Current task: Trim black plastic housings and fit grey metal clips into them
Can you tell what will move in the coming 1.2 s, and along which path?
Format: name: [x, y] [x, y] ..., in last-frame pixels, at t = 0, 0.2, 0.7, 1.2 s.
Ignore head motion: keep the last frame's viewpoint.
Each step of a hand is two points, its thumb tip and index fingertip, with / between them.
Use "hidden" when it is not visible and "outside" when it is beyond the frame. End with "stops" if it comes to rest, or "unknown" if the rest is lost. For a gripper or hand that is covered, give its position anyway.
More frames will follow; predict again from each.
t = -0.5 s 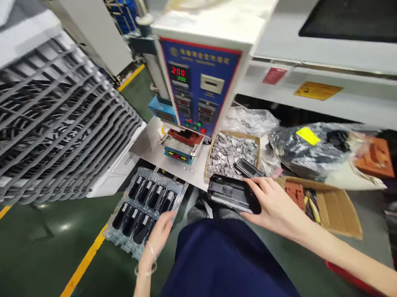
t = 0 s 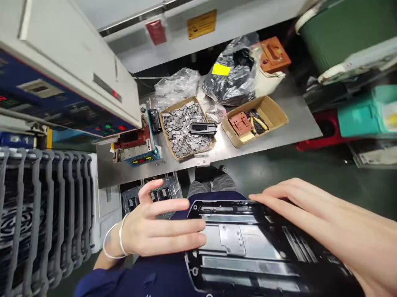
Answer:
black plastic housing: [264, 249] [335, 296] outside outside
left hand: [184, 231]/[202, 241] [219, 256]/[231, 263] outside outside

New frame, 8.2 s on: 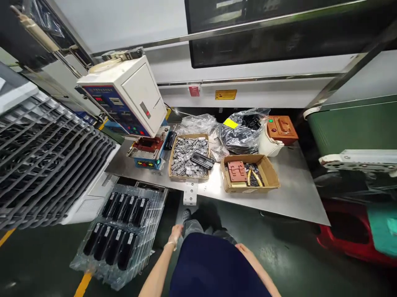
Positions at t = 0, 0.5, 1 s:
right hand: [234, 247]/[233, 253] [210, 179]/[206, 181] [209, 158]/[211, 161]

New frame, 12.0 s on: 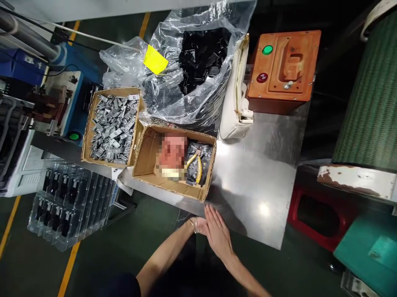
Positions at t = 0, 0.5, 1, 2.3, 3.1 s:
cardboard box with pliers and brown jig: [176, 162] [176, 162] [176, 165] [193, 174] [191, 172]
right hand: [207, 223]/[204, 208] [209, 268]/[196, 259] [199, 166]/[223, 152] [216, 177]/[234, 175] [218, 176]/[233, 172]

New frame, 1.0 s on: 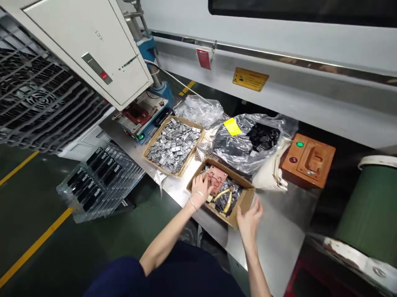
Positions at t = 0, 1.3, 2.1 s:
cardboard box with pliers and brown jig: [221, 192] [224, 203] [225, 201]
left hand: [212, 185]/[212, 178] [205, 154]/[209, 153] [211, 151]/[213, 149]
right hand: [240, 201]/[257, 198] [248, 214]/[259, 218] [250, 214]/[258, 215]

